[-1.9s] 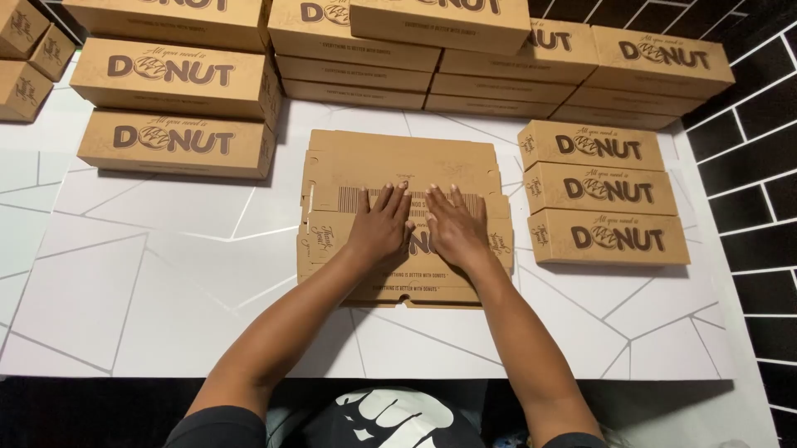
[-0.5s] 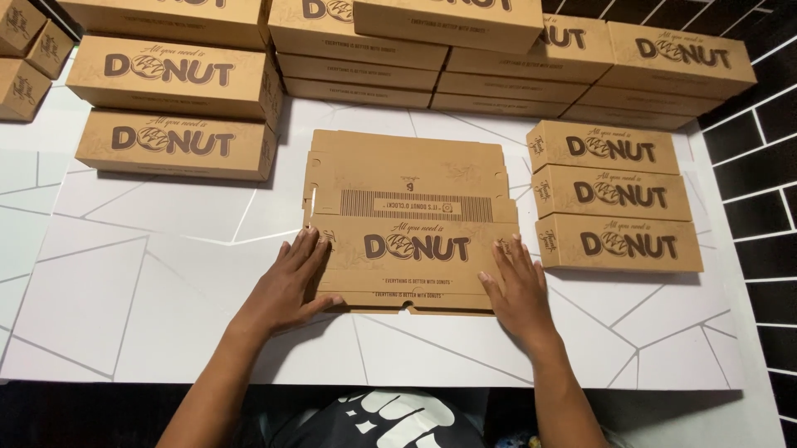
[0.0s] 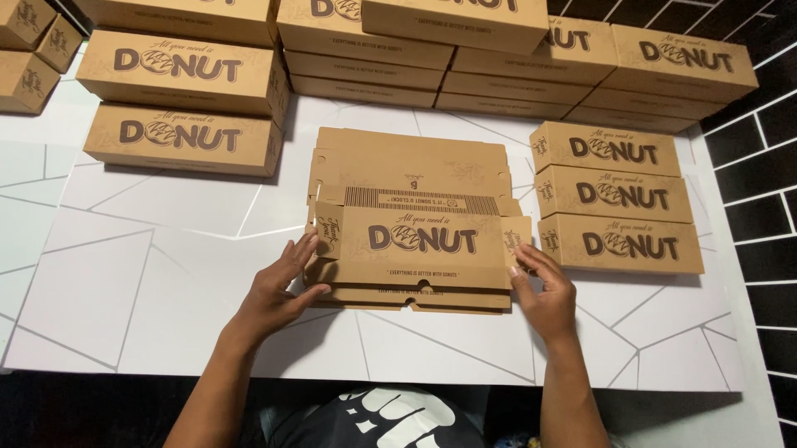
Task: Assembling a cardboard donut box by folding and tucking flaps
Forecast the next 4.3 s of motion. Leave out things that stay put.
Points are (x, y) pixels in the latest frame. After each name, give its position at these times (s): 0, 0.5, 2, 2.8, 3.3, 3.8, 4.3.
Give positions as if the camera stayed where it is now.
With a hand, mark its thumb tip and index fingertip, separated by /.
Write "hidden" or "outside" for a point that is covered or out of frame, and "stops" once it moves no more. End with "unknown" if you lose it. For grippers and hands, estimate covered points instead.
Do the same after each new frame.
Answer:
brown cardboard donut box: (415, 212) (418, 207) (430, 204) stops
left hand: (330, 289)/(320, 236) (322, 246)/(332, 231) (335, 275)/(335, 254) (330, 277)/(343, 271) (323, 278)/(339, 271) (348, 268)/(351, 255) (329, 256)/(326, 233)
right hand: (513, 271)/(516, 252) (526, 253)/(531, 236) (435, 273)/(439, 243) (440, 282)/(430, 276) (439, 289)/(429, 278) (414, 281)/(425, 271) (373, 269)/(378, 261)

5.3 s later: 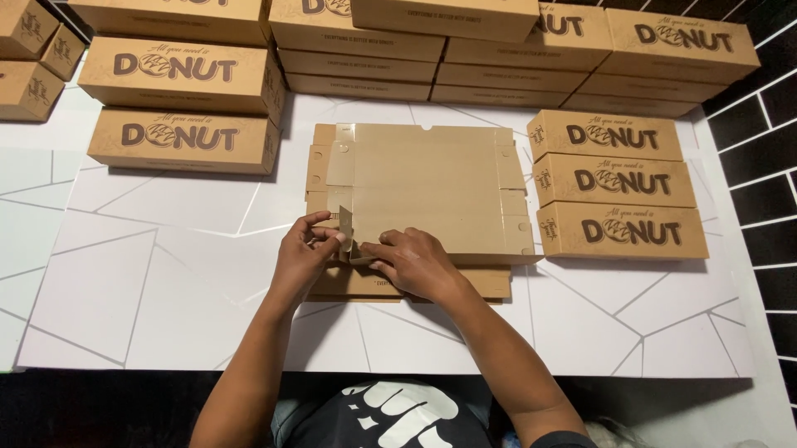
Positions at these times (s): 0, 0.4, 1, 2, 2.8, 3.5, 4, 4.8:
brown cardboard donut box: (427, 198) (426, 198) (428, 197) (428, 198) (427, 199) (429, 199) (395, 195) (390, 196)
left hand: (344, 237)/(328, 215) (346, 239)/(333, 220) (345, 240)/(335, 225) (353, 245)/(346, 218) (356, 263)/(357, 252) (346, 263)/(355, 260) (308, 269)/(320, 262) (420, 277)/(416, 259)
right hand: (375, 265)/(365, 250) (376, 262)/(359, 243) (378, 264)/(361, 250) (383, 268)/(394, 261) (381, 266)/(395, 263) (382, 268)/(395, 264) (439, 267)/(440, 254) (490, 271)/(477, 259)

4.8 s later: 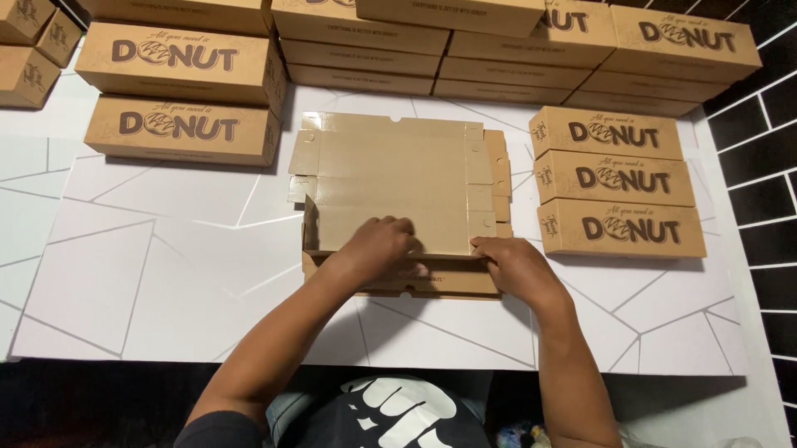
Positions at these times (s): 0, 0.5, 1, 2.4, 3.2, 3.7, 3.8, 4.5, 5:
left hand: (420, 270)/(416, 253) (441, 261)/(437, 247) (447, 260)/(474, 222) (447, 263)/(465, 228) (455, 266)/(472, 226) (458, 232)/(467, 229) (461, 233)/(469, 231) (461, 235)/(469, 233) (449, 231)/(453, 231)
right hand: (490, 265)/(477, 254) (486, 254)/(494, 236) (473, 261)/(476, 256) (491, 238)/(498, 226) (483, 236)/(489, 226) (481, 235)/(487, 227) (481, 237)/(486, 228) (477, 238)/(484, 231) (466, 253)/(475, 228)

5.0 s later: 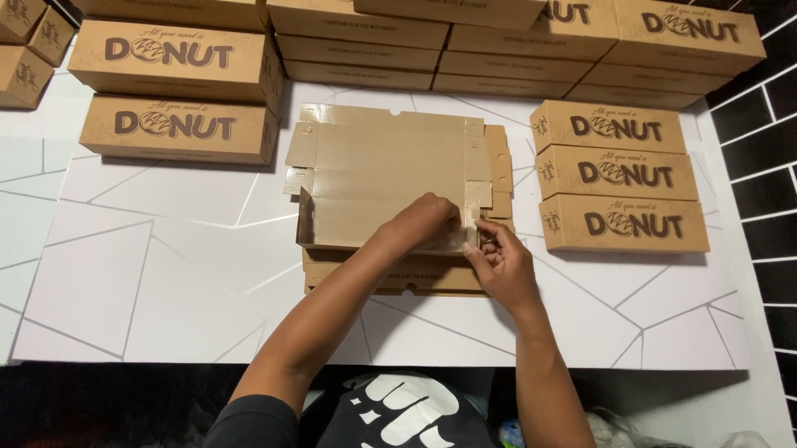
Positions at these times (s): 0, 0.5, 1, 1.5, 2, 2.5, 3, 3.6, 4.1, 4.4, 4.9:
brown cardboard donut box: (390, 184) (397, 186) (403, 186) (410, 190) stops
left hand: (450, 228)/(455, 228) (327, 261)/(320, 229) (317, 256)/(324, 239) (321, 262)/(334, 244) (321, 269)/(332, 253) (323, 271)/(332, 255) (327, 275)/(333, 252) (342, 217)/(312, 196) (333, 214)/(309, 189) (331, 213)/(320, 179) (335, 188)/(333, 180)
right hand: (468, 250)/(477, 225) (468, 261)/(476, 245) (468, 265)/(482, 257) (474, 267)/(484, 262) (483, 271)/(490, 266) (485, 269)/(489, 266) (467, 267)/(479, 235) (378, 267)/(393, 248) (388, 279)/(394, 247) (389, 278)/(394, 249) (365, 264)/(374, 248)

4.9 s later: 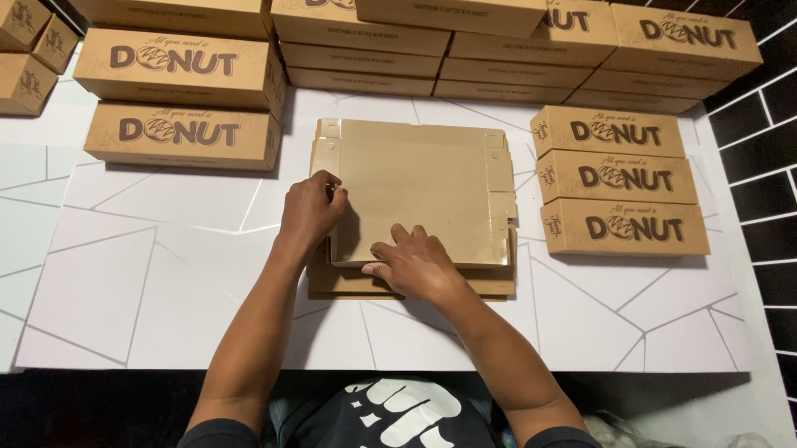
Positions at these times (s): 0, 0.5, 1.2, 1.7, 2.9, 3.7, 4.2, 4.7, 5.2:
brown cardboard donut box: (413, 198) (420, 209) (422, 225) stops
left hand: (338, 191)/(336, 184) (337, 218)/(333, 214) (323, 227)/(333, 228) (326, 226)/(328, 225) (332, 220)/(328, 208) (337, 215)/(320, 204) (332, 226)/(319, 204) (326, 231)/(330, 232) (333, 222)/(333, 226)
right hand: (369, 267)/(378, 252) (364, 272)/(379, 254) (337, 210)/(343, 212) (344, 218)/(345, 215) (350, 207)/(353, 206) (341, 232)/(337, 214) (344, 242)/(339, 218) (365, 251)/(375, 247) (444, 286)/(454, 279)

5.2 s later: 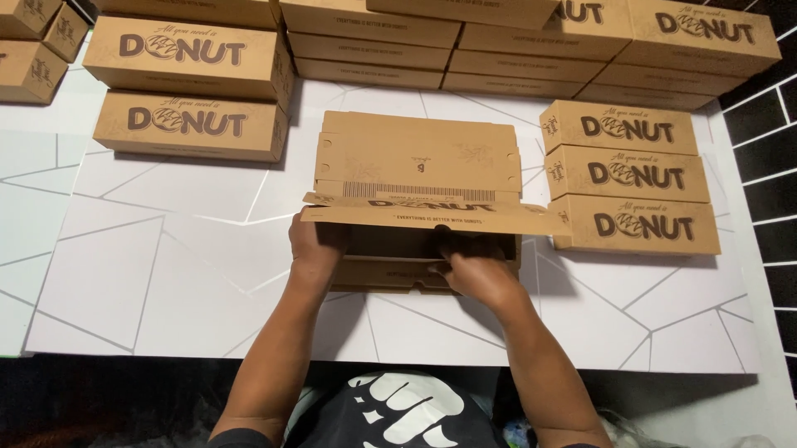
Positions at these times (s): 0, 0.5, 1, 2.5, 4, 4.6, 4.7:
brown cardboard donut box: (426, 225) (426, 225) (428, 230) (429, 194) (432, 199) stops
left hand: (338, 217)/(338, 221) (335, 214)/(341, 228) (332, 245)/(333, 243) (363, 201)/(357, 202) (341, 198)/(336, 204) (349, 213)/(339, 206) (346, 214)/(336, 208)
right hand: (448, 284)/(458, 277) (441, 278)/(450, 275) (445, 263)/(450, 258) (499, 252)/(502, 247) (355, 209)/(352, 206) (379, 222)/(373, 213) (396, 220)/(391, 210)

